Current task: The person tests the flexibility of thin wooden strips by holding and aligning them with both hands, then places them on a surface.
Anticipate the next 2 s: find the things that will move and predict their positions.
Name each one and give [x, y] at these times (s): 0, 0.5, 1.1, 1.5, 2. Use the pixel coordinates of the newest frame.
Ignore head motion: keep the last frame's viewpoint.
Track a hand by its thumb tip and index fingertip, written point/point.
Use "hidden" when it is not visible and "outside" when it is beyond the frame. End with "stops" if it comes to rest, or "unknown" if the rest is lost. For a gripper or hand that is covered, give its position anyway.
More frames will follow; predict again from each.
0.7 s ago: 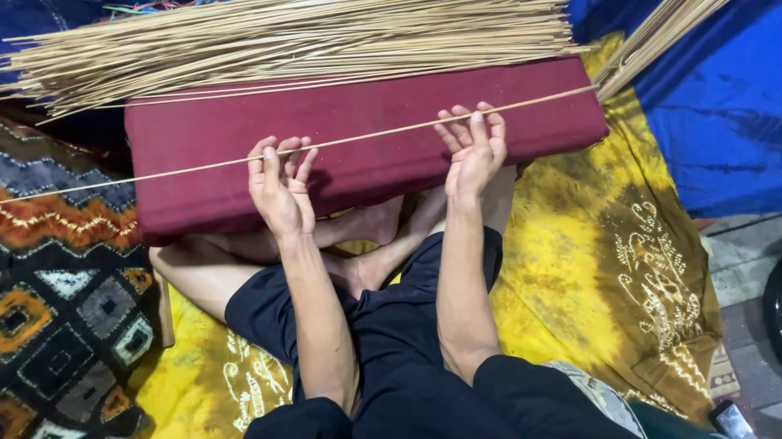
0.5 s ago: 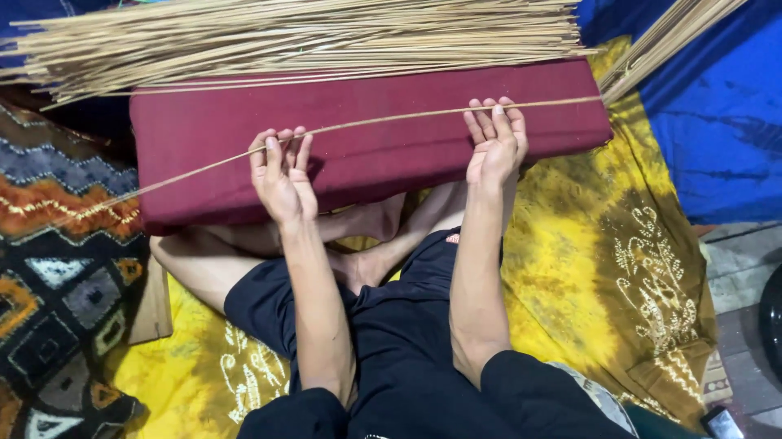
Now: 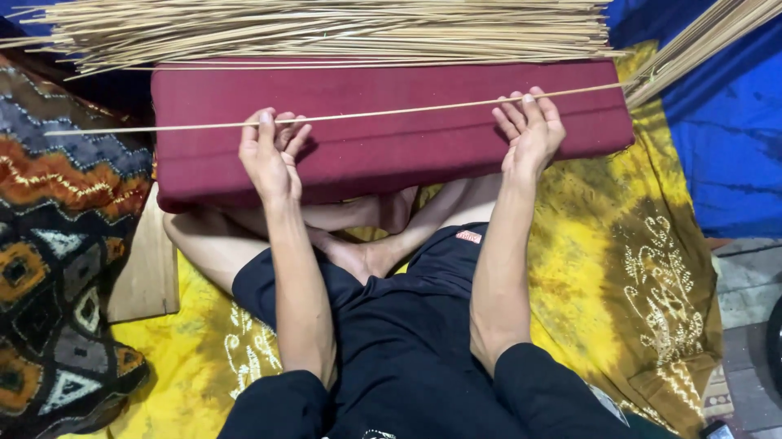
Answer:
thin wooden strip: [336, 117] [355, 108] [360, 115] [363, 104] [368, 99]
left hand: [260, 117]/[266, 110] [263, 111]/[270, 106] [318, 113]/[319, 111] [346, 111]/[355, 105] [379, 49]/[383, 38]
right hand: [533, 97]/[539, 89] [523, 99]/[525, 93] [511, 112]/[524, 106] [456, 102]/[452, 87] [432, 50]/[427, 43]

